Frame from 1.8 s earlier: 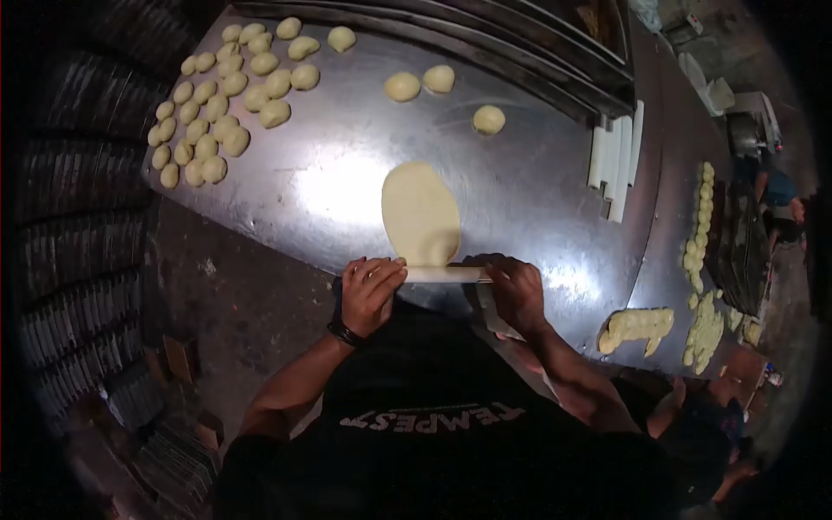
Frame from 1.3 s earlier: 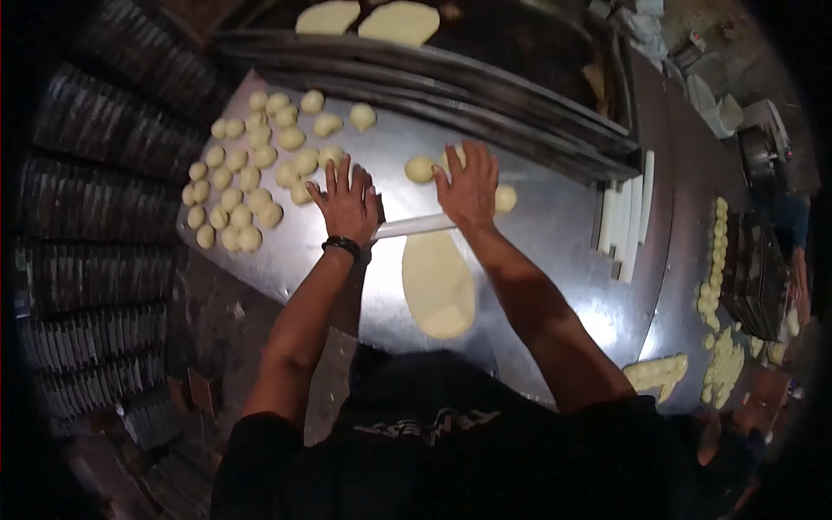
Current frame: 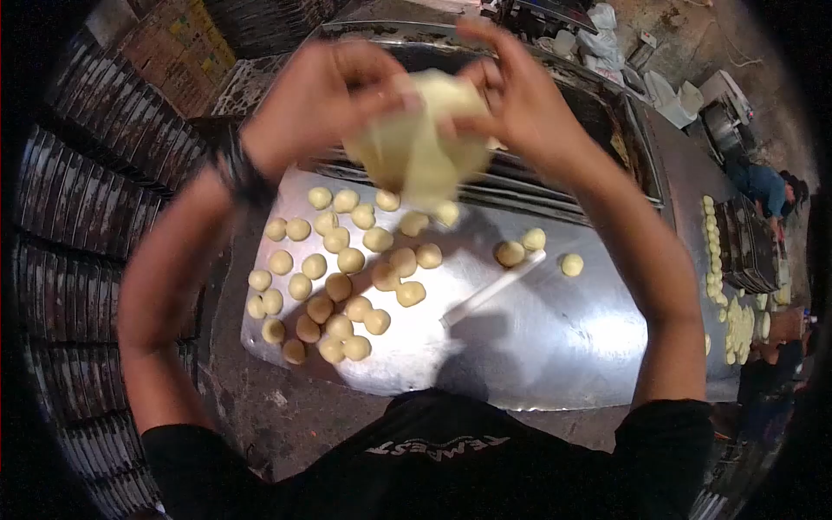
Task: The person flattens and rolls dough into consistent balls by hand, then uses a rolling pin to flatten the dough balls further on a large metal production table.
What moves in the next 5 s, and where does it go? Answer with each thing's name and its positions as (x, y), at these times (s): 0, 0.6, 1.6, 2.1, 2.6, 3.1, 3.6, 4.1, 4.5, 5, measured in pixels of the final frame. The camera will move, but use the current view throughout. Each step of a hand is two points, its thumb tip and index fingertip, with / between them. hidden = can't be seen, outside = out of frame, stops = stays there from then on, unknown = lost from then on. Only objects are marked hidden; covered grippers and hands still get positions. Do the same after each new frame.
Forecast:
white rolling pin: (494, 287) (494, 287) (494, 287) (529, 289) (550, 330) (557, 367) (531, 300) (566, 380) (535, 342) (507, 300)
flat oval dough sheet: (419, 136) (323, 110) (329, 101) stops
piece of dough: (571, 264) hidden (563, 306) (547, 351) stops
left hand: (407, 99)/(401, 90) (323, 80)/(310, 84) (556, 312)/(543, 292) (507, 316)/(503, 299) (520, 351)/(515, 330) (538, 393)/(528, 368) (510, 317)/(503, 293) (528, 407)/(541, 388) (521, 352)/(501, 332) (486, 331)/(484, 320)
right hand: (447, 128)/(458, 37) (328, 85)/(356, 61) (569, 307)/(577, 296) (535, 316)/(540, 293) (612, 308)/(609, 292) (584, 359)/(585, 344) (534, 251)/(540, 229) (591, 376)/(593, 365) (554, 317)/(559, 295) (549, 278)/(549, 257)

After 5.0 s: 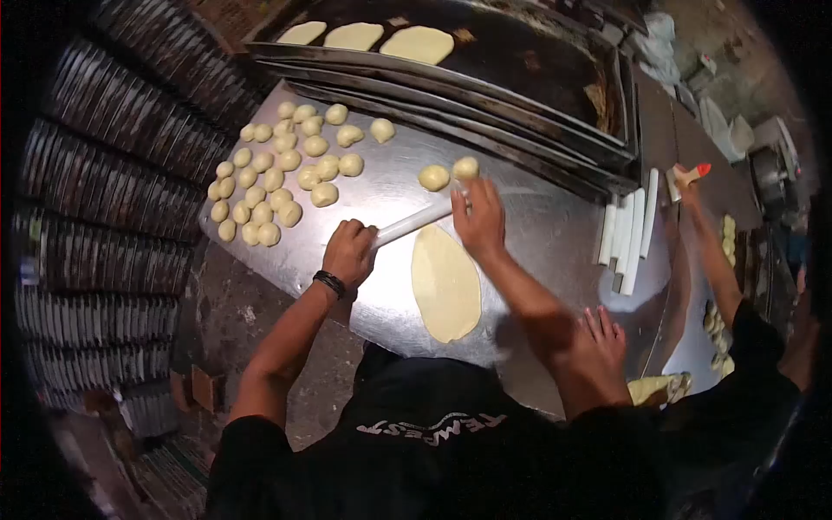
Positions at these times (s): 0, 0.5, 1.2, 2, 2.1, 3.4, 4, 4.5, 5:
white rolling pin: (413, 222) (416, 210) (416, 210) (416, 210) (416, 210) (431, 219) (452, 311) (443, 226) (464, 332)
piece of dough: (446, 282) (449, 300) outside (492, 68) stops
piece of dough: (465, 169) (465, 169) (465, 169) (465, 169) (466, 162) (447, 278) stops
left hand: (375, 243)/(375, 230) (448, 288)/(446, 281) outside (484, 26)/(481, 25) (447, 108)/(444, 103) (391, 244)/(388, 230) (413, 329)/(411, 293) (407, 209)/(402, 183) (421, 346)/(428, 319)
right hand: (452, 199)/(458, 177) (465, 248)/(467, 249) outside (486, 170)/(495, 178) (468, 165)/(479, 163) (513, 246)/(524, 232) (498, 317)/(497, 297) (470, 172)/(481, 156) (504, 335)/(506, 312)

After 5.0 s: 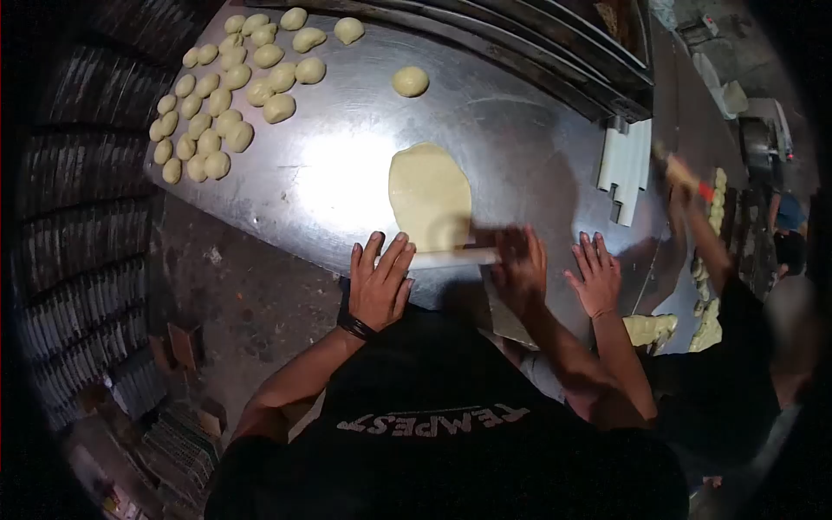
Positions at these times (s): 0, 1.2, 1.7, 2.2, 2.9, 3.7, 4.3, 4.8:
white rolling pin: (450, 259) (402, 92) (399, 94) (397, 95) (397, 95) (397, 95) (446, 175) (426, 216)
piece of dough: (430, 198) (427, 199) (625, 146) outside (574, 7) stops
piece of dough: (411, 82) (411, 82) (411, 82) (411, 82) (419, 70) (432, 208) stops
left hand: (404, 280)/(412, 247) (403, 135)/(396, 92) (644, 88)/(621, 56) outside outside (393, 171)/(393, 149) (396, 192)/(402, 160) (397, 224)/(385, 181)
right hand: (497, 264)/(500, 236) (421, 141)/(429, 132) (652, 140)/(662, 42) outside (440, 54)/(451, 65) (459, 137)/(472, 112) (527, 165)/(545, 149) (472, 203)/(480, 173)

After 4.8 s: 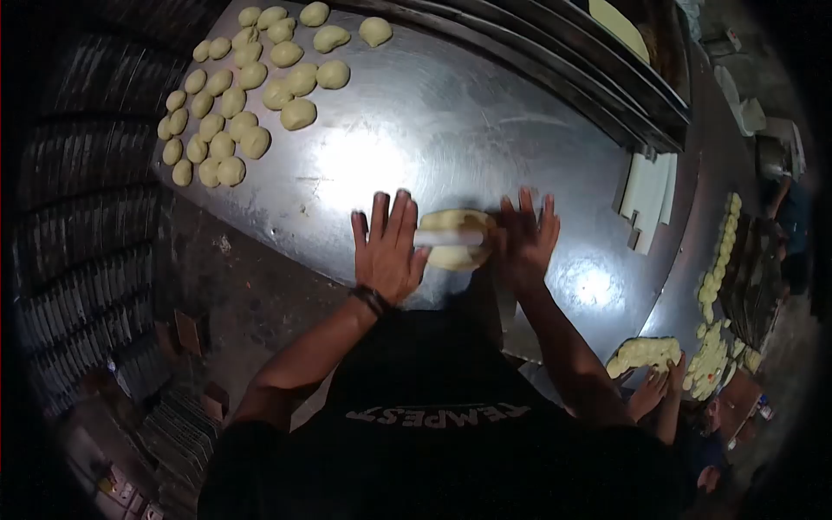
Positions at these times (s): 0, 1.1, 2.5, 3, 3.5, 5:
white rolling pin: (450, 237) (478, 292) (387, 106) (387, 106) (387, 106) (464, 148)
piece of dough: (455, 239) (455, 239) hidden outside outside outside
piece of dough: (376, 31) (376, 31) (376, 31) (374, 27) (372, 22) (483, 217)
left hand: (421, 248)/(411, 203) (405, 305)/(423, 290) unknown
right hand: (497, 229)/(509, 200) (539, 282)/(538, 264) unknown

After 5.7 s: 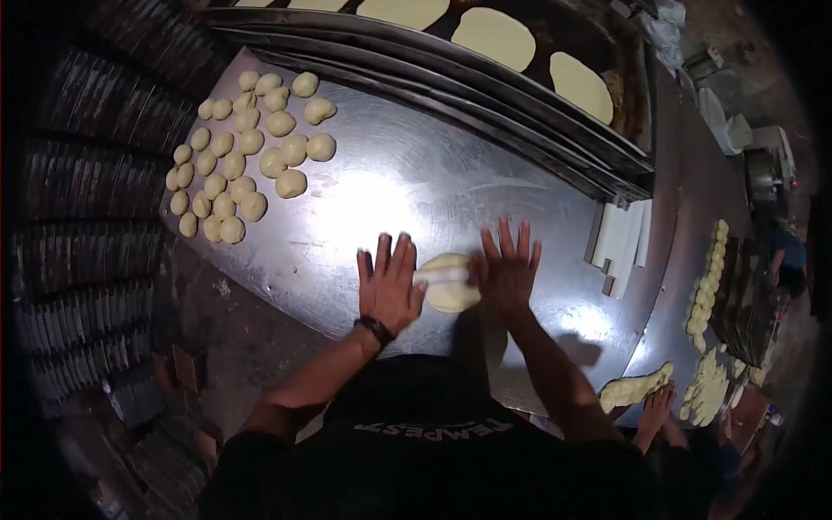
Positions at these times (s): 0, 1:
white rolling pin: (445, 274) (472, 326)
left hand: (422, 284)/(409, 245) (427, 344)/(441, 320)
right hand: (477, 259)/(487, 229) (517, 335)/(520, 319)

